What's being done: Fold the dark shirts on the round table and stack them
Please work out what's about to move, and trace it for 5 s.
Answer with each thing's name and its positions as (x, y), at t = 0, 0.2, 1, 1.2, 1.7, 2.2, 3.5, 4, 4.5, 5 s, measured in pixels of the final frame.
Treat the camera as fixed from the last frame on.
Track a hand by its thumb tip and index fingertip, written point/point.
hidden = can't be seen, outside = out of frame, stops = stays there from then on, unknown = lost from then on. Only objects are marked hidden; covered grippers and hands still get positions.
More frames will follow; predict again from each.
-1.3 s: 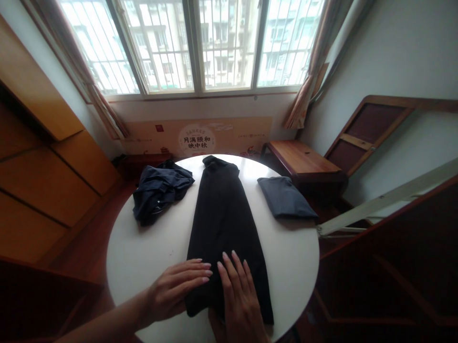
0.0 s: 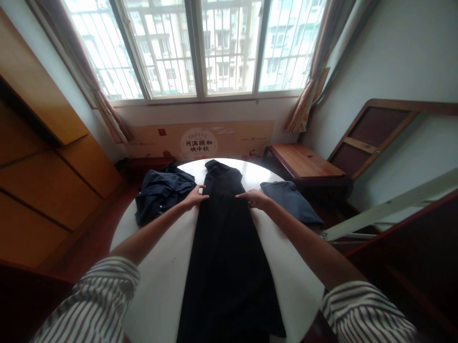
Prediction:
black garment: (228, 248) (227, 246) (229, 233) (230, 219) (231, 238) (226, 234) (224, 236) (223, 209) (231, 201) (232, 234)
left hand: (212, 198)/(206, 188) (208, 196)/(205, 193) (200, 195)/(199, 186) (185, 183)/(180, 173) (200, 171)/(194, 167) (205, 199)/(196, 190) (212, 205)/(210, 197) (203, 173)/(200, 172) (200, 234)/(209, 234) (211, 199)/(212, 195)
right hand: (234, 196)/(242, 197) (238, 197)/(243, 197) (251, 194)/(250, 186) (270, 183)/(274, 171) (247, 172)/(253, 162) (239, 199)/(248, 186) (232, 193)/(239, 183) (238, 172)/(241, 165) (271, 229)/(253, 228) (257, 212)/(257, 207)

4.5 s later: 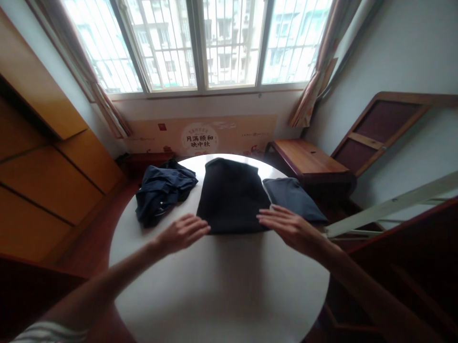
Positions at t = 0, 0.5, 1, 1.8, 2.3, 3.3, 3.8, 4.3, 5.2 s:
black garment: (233, 198) (234, 231) (233, 233) (234, 229) (234, 230) (232, 229) (230, 232) (229, 212) (235, 215)
left hand: (201, 232)/(210, 232) (212, 196)/(213, 192) (245, 195)/(247, 189) (240, 178)/(240, 180) (217, 207)/(216, 194) (218, 233)/(225, 223) (195, 264)/(208, 260) (206, 190)/(205, 190) (228, 220)/(229, 210)
right hand: (274, 227)/(256, 226) (259, 209)/(259, 204) (257, 209)/(252, 199) (241, 199)/(239, 202) (252, 214)/(251, 209) (246, 236)/(240, 214) (282, 275)/(265, 270) (254, 189)/(250, 192) (255, 237)/(252, 218)

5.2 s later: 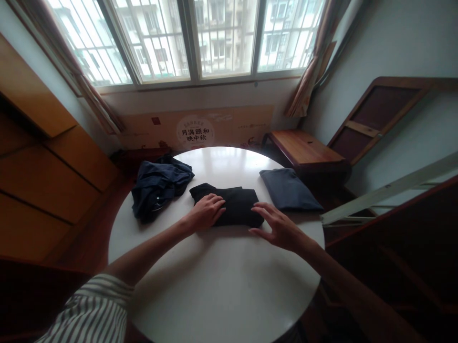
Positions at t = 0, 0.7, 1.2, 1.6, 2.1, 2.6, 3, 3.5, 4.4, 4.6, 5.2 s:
black garment: (233, 207) (228, 204) (218, 217) (221, 223) (226, 219) (219, 218) (229, 224) (228, 223) (225, 224) stops
left hand: (225, 211)/(227, 202) (200, 221)/(213, 212) (201, 183)/(202, 178) (210, 198)/(207, 199) (235, 233)/(234, 222) (250, 255)/(264, 243) (222, 216)/(225, 203) (219, 218)/(219, 203) (201, 207)/(204, 199) stops
right hand: (252, 227)/(249, 209) (255, 232)/(244, 216) (259, 199)/(253, 190) (249, 200)/(241, 197) (259, 215)/(247, 215) (255, 214)/(247, 205) (258, 201)/(256, 201) (266, 195)/(263, 198) (248, 205)/(249, 200) (252, 200)/(253, 199) (250, 209)/(250, 205)

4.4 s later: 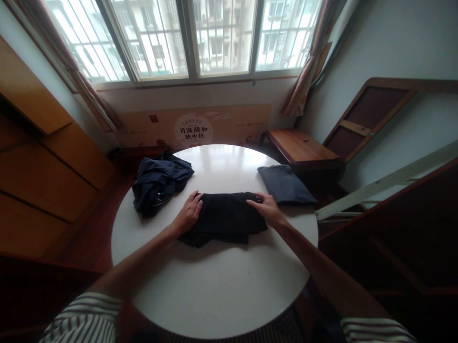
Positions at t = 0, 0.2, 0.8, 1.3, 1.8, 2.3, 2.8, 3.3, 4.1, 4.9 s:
left hand: (201, 202)/(204, 195) (201, 203)/(203, 195) (200, 203)/(202, 196) (200, 193)/(199, 197) (201, 189)/(196, 194) (200, 194)/(194, 202) (200, 208)/(190, 213) (195, 212)/(185, 217) (201, 192)/(194, 198) (257, 211)/(253, 201)
right hand: (246, 200)/(248, 195) (251, 196)/(251, 194) (248, 203)/(249, 200) (240, 188)/(242, 189) (245, 197)/(252, 198) (251, 201)/(252, 202) (253, 223)/(252, 201) (255, 236)/(252, 220) (229, 243)/(233, 244) (258, 214)/(249, 199)

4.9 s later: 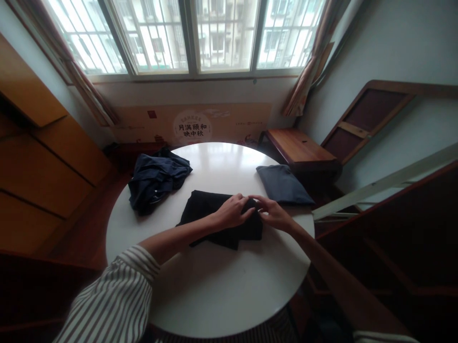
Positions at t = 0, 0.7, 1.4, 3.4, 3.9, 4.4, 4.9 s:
black garment: (220, 217) (223, 221) (217, 232) (222, 221) (222, 219) (271, 192) (287, 181)
left hand: (255, 210)/(252, 201) (224, 194)/(224, 198) (218, 189)/(220, 191) (202, 211)/(205, 204) (217, 203)/(215, 204) (259, 180)/(259, 175) (277, 180)/(276, 190)
right hand: (256, 213)/(247, 198) (261, 210)/(246, 203) (236, 250)/(231, 253) unknown

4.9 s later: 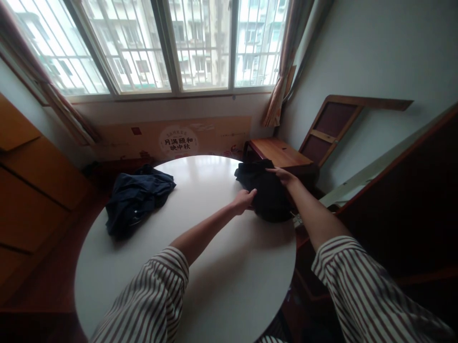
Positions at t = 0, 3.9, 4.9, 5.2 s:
navy blue garment: (136, 200) (182, 242) (197, 235) (199, 235)
right hand: (263, 172)/(261, 174) (228, 219)/(219, 221) (180, 250)/(173, 244) (208, 222)/(197, 215)

